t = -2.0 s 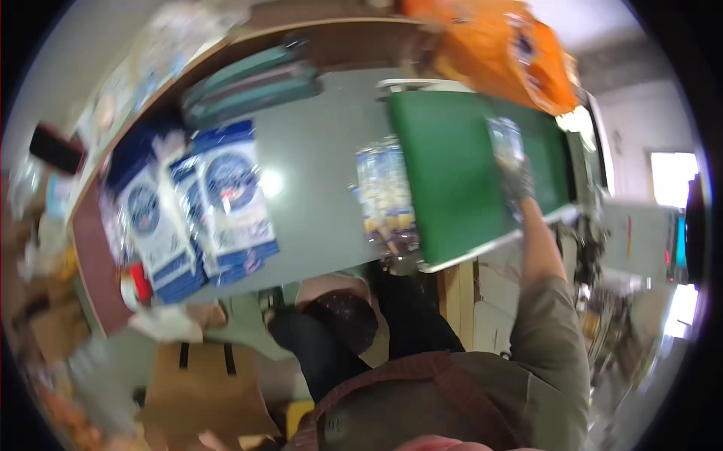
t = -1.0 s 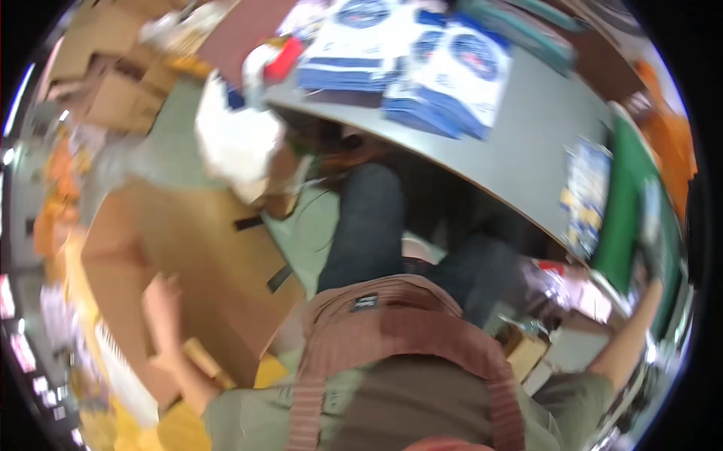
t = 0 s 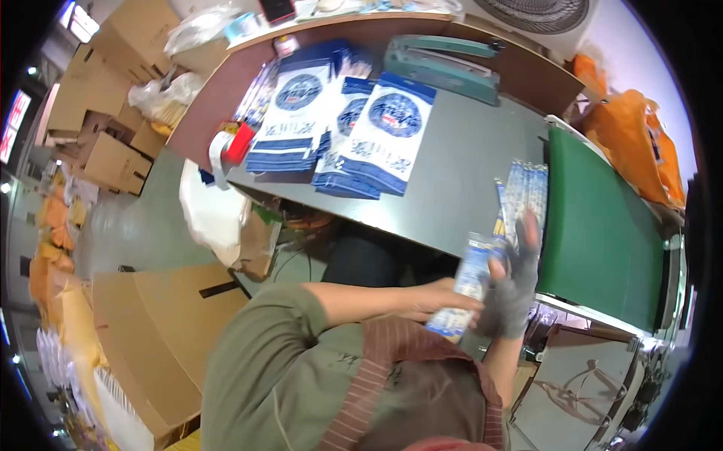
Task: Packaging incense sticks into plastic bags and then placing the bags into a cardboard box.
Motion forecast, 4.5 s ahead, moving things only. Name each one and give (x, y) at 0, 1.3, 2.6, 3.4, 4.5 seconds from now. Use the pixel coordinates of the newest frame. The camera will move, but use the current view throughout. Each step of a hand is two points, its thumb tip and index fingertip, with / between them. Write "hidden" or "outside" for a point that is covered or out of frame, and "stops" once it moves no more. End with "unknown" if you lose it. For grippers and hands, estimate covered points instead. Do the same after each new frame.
bundle of wrapped sticks: (465, 288) (396, 257) (433, 269) (460, 181) hidden
blue and white plastic bag: (294, 107) (293, 103) (444, 161) (460, 178) (364, 116)
left hand: (478, 299)/(481, 298) (288, 131)/(284, 127) (436, 219)/(445, 206) (437, 116)/(459, 103) (361, 176)/(366, 158)
right hand: (488, 263)/(492, 242) (415, 203)/(415, 209) (433, 227)/(434, 218) (491, 156)/(504, 163) (517, 207)/(549, 201)

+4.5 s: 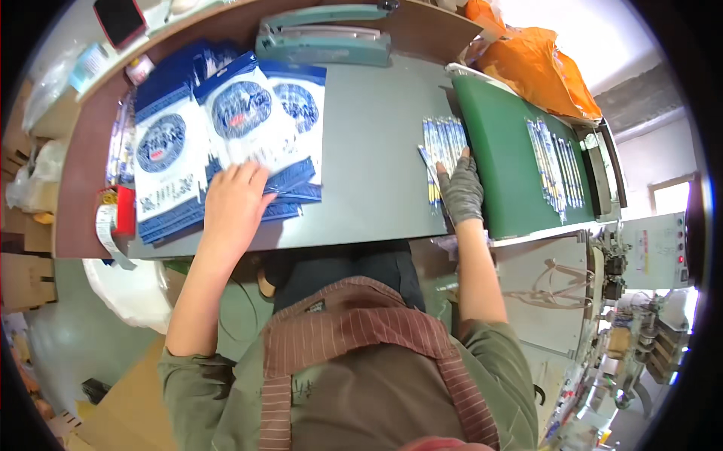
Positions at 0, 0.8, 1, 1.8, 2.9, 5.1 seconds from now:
bundle of wrapped sticks: (443, 158) (471, 80) (421, 139) (352, 273) (386, 279) (368, 283)
blue and white plastic bag: (165, 156) (165, 156) (165, 156) (167, 150) (200, 128) (356, 165)
left hand: (272, 198)/(270, 176) (480, 148)/(407, 61) (436, 172)/(407, 108) (182, 213)/(173, 193) (254, 152)/(247, 148) (375, 252)/(384, 244)
right hand: (435, 164)/(465, 148) (459, 116)/(441, 93) (422, 145)/(441, 76) (342, 211)/(336, 211) (392, 223)/(382, 219) (361, 264)/(369, 241)

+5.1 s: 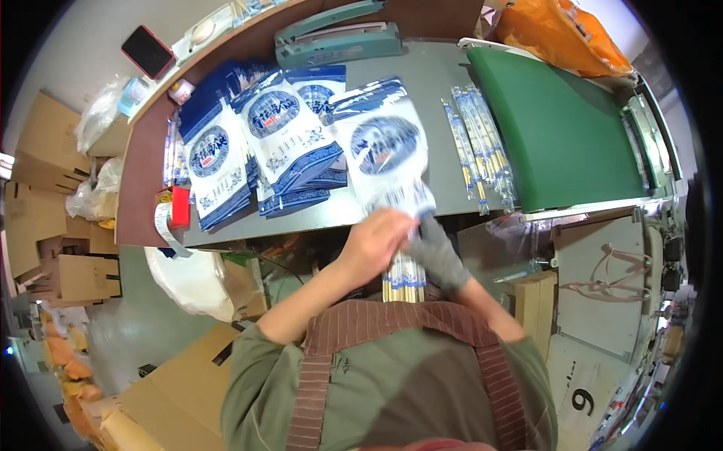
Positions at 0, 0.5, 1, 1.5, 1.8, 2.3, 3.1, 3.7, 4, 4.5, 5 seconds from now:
bundle of wrapped sticks: (403, 265) (395, 196) (406, 112) hidden hidden hidden hidden hidden hidden hidden hidden
bundle of wrapped sticks: (480, 144) (480, 144) (480, 144) (480, 144) (480, 131) (451, 148) (445, 205) (390, 249) (386, 246) (387, 245) (434, 252)
blue and white plastic bag: (384, 149) (376, 127) (423, 102) (389, 34) (362, 120) (357, 125) stops
blue and white plastic bag: (215, 163) (215, 163) (215, 163) (215, 163) (215, 163) (215, 163) (215, 163) (215, 154) (219, 159) (220, 147) (368, 139)
left hand: (403, 230)/(409, 221) (354, 183)/(362, 159) (383, 92)/(370, 92) (306, 28)/outside (401, 192)/(398, 171) (450, 97)/(430, 106) (472, 233)/(476, 223) (226, 204)/(223, 200) (227, 196)/(222, 202) (241, 143)/(236, 142) (417, 195)/(429, 172)
right hand: (396, 245)/(407, 224) (426, 168)/(425, 127) (461, 78)/(435, 67) (461, 12)/outside (477, 145)/(495, 123) (455, 115)/(475, 108) (466, 130)/(493, 69) (395, 188)/(392, 188) (394, 187)/(390, 188) (394, 188)/(388, 188) (425, 193)/(422, 192)

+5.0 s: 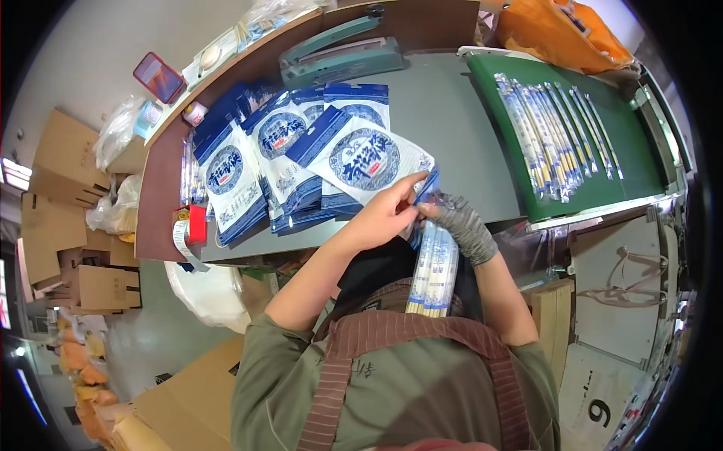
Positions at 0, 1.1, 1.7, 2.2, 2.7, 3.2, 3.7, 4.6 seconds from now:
bundle of wrapped sticks: (435, 265) (436, 263) (431, 273) (439, 203) hidden hidden hidden hidden
bundle of wrapped sticks: (551, 135) (551, 135) (551, 135) (551, 135) (551, 135) (551, 135) (472, 136) (468, 65)
blue and white plastic bag: (364, 158) (414, 151) (395, 158) (366, 136) (398, 51) (334, 124) (331, 127) (329, 130)
left hand: (417, 209)/(427, 186) (411, 204)/(414, 196) (433, 223)/(437, 214) (407, 178)/(415, 166) (305, 3)/(311, 2) (286, 147)/(291, 140) (373, 186)/(377, 169) (499, 136)/(426, 62)
right hand: (425, 207)/(423, 206) (429, 213)/(431, 206) (425, 231)/(431, 219) (449, 160)/(464, 148) outside (359, 127)/(369, 119) (468, 140)/(493, 113) (459, 99)/(464, 68)

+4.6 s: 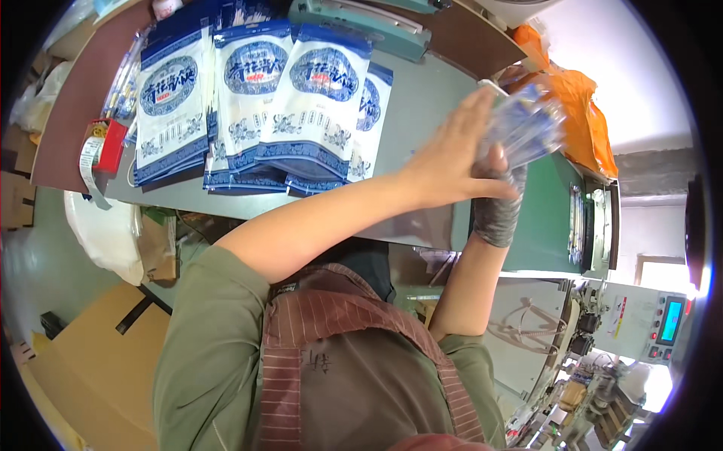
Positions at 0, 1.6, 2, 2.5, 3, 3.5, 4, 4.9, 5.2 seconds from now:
bundle of wrapped sticks: (522, 124) (361, 275) (390, 293) (417, 309) (433, 312) (432, 317) (423, 316) (366, 312) (481, 259)
blue and white plastic bag: (172, 99) (159, 87) (165, 85) (361, 125) (393, 153) (391, 155) (401, 164) (390, 206) (446, 177)
left hand: (510, 198)/(484, 92) (161, 126)/(156, 115) (166, 125)/(153, 124) (388, 181)/(397, 173) (392, 220)/(388, 214) (378, 233)/(386, 221) (381, 224)/(372, 219) (352, 296)/(366, 295) (449, 183)/(459, 168)
right hand: (499, 149)/(505, 115) (387, 214)/(382, 207) (410, 234)/(404, 226) (423, 254)/(413, 244) (441, 262)/(429, 253) (442, 265)/(431, 258) (438, 264)/(429, 255) (385, 301)/(365, 287) (471, 199)/(486, 207)

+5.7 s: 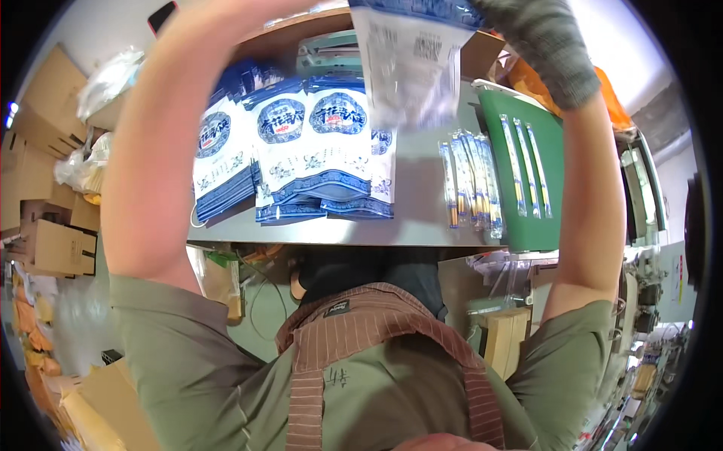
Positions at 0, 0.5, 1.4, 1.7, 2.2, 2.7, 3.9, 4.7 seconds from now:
bundle of wrapped sticks: (472, 180) (472, 180) (450, 174) (452, 137) (477, 169) (382, 274) (397, 280) (423, 302)
blue and white plastic bag: (412, 62) (316, 129) (309, 132) stops
blue and white plastic bag: (218, 147) (218, 147) (218, 147) (218, 147) (218, 147) (195, 166) (192, 161) (438, 233)
left hand: outside (347, 207)/(343, 199) (447, 136)/(421, 128) (474, 136)/(422, 110) (458, 229)/(460, 168) (216, 212)/(208, 199) (196, 187)/(183, 182) (425, 215)/(433, 198)
right hand: outside/(466, 0) (530, 162)/(545, 150) (464, 148)/(483, 147) (452, 136)/(438, 137) (446, 180)/(479, 123) (374, 221)/(373, 218) (399, 232)/(395, 229) (449, 253)/(454, 233)

